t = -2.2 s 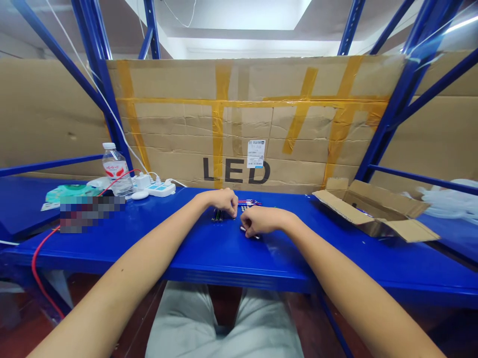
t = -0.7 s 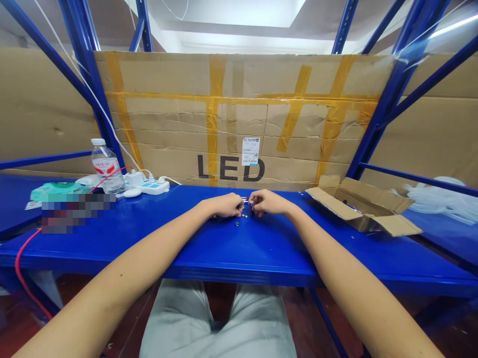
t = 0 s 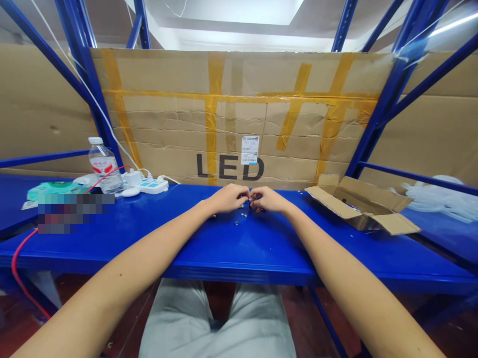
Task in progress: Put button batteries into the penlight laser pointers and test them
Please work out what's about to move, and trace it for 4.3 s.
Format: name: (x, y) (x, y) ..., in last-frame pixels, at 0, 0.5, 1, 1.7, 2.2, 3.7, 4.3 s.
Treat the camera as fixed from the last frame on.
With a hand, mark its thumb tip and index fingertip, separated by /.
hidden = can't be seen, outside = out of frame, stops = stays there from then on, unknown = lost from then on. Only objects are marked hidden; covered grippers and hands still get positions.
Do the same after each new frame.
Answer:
small metal end cap: (236, 223) (236, 223) (236, 223) (236, 223) (236, 223) (243, 194) (242, 191)
silver button batteries: (243, 215) (244, 214) (248, 196) hidden hidden hidden hidden
left hand: (246, 199)/(250, 201) (241, 214)/(245, 217) (247, 198)/(249, 199) (243, 214)/(247, 216) (241, 199)/(243, 199) (242, 196)/(245, 197) (244, 192)/(243, 197)
right hand: (253, 206)/(251, 203) (257, 209)/(250, 205) (255, 209)/(250, 204) (254, 208)/(251, 204) (252, 207)/(249, 205) (248, 202)/(246, 204) (253, 195)/(250, 195)

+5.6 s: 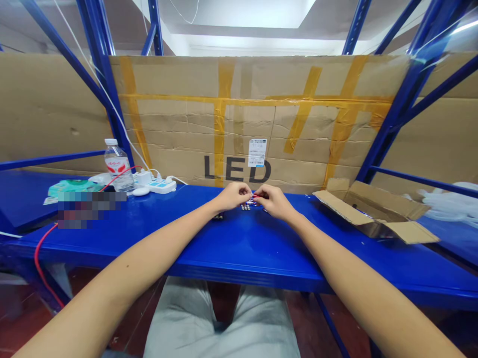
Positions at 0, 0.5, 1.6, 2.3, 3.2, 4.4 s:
red penlight laser pointer: (255, 197) (245, 183) (249, 195) (249, 191) (253, 194) (254, 195)
left hand: (252, 197)/(251, 198) (238, 176)/(238, 178) (256, 198)/(256, 200) (254, 192)/(251, 196) (257, 196)/(254, 194) (254, 199)/(255, 199)

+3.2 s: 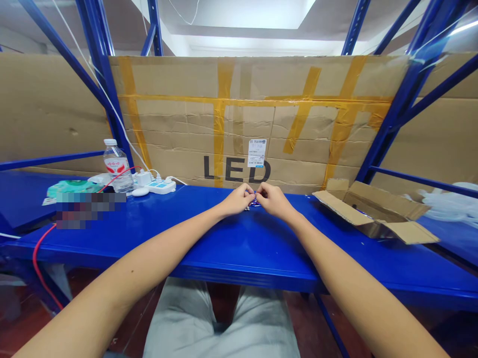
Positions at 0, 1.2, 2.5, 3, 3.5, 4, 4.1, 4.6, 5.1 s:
left hand: (256, 196)/(253, 195) (254, 199)/(254, 199) (242, 172)/(251, 175) (229, 165)/(245, 176) stops

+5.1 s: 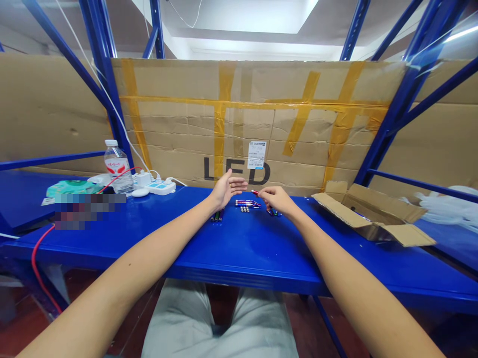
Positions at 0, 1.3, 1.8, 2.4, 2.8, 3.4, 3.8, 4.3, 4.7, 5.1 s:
red penlight laser pointer: (258, 193) (259, 192) (259, 191) (253, 192) (252, 192) (249, 191) (246, 197) stops
left hand: (230, 168)/(245, 180) (228, 167)/(245, 180) (229, 168)/(245, 180) (251, 194)/(251, 190) (250, 192)/(250, 193) (244, 190)/(243, 190) (239, 198)/(240, 198) (238, 198)/(239, 198) (225, 203)/(227, 204) (221, 207)/(224, 208)
right hand: (259, 194)/(256, 198) (259, 192)/(258, 197) (259, 192)/(257, 196) (255, 193)/(257, 203) (255, 197)/(254, 195) (257, 192)/(256, 193) (254, 198)/(251, 199) (255, 198)/(251, 199) (237, 211)/(232, 215) (225, 217)/(222, 217)

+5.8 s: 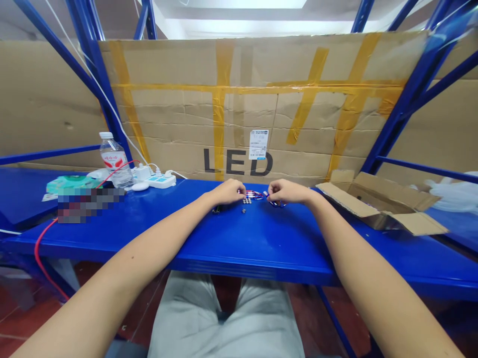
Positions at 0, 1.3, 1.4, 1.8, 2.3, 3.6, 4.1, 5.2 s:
dark blue penlight laser pointer: (268, 195) (259, 198) stops
silver button batteries: (244, 201) (242, 203) (242, 203) (255, 192) hidden hidden hidden hidden
left hand: (246, 197)/(246, 198) (233, 204)/(235, 205) (235, 203)/(237, 204) (256, 193)/(260, 195) (242, 196)/(244, 199) (256, 191)/(260, 192) (249, 193)/(254, 194) (254, 191)/(256, 193)
right hand: (269, 201)/(272, 199) (260, 207)/(259, 202) (260, 206)/(258, 202) (260, 205)/(258, 202) (262, 207)/(257, 203) (260, 205)/(258, 202) (261, 203)/(258, 200) (258, 206)/(255, 201)

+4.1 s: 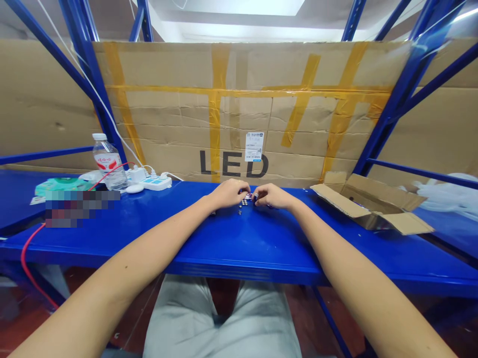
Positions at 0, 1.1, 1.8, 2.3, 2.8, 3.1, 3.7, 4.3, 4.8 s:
dark blue penlight laser pointer: (255, 199) (253, 200) (253, 199) (252, 200) (251, 200) (251, 200) (252, 191) stops
small metal end cap: (240, 212) (240, 212) (240, 212) (241, 211) (244, 206) (244, 191) stops
left hand: (245, 195)/(250, 197) (250, 193)/(252, 195) (249, 199)/(253, 197) (237, 212)/(241, 211) (240, 213)/(242, 214) (243, 196)/(244, 197) stops
right hand: (257, 205)/(254, 202) (254, 208)/(251, 203) (254, 206)/(255, 202) (255, 207)/(253, 203) (255, 206)/(252, 203) (254, 207)/(249, 204) (255, 194)/(248, 189) (251, 192)/(249, 196) (250, 192)/(247, 194)

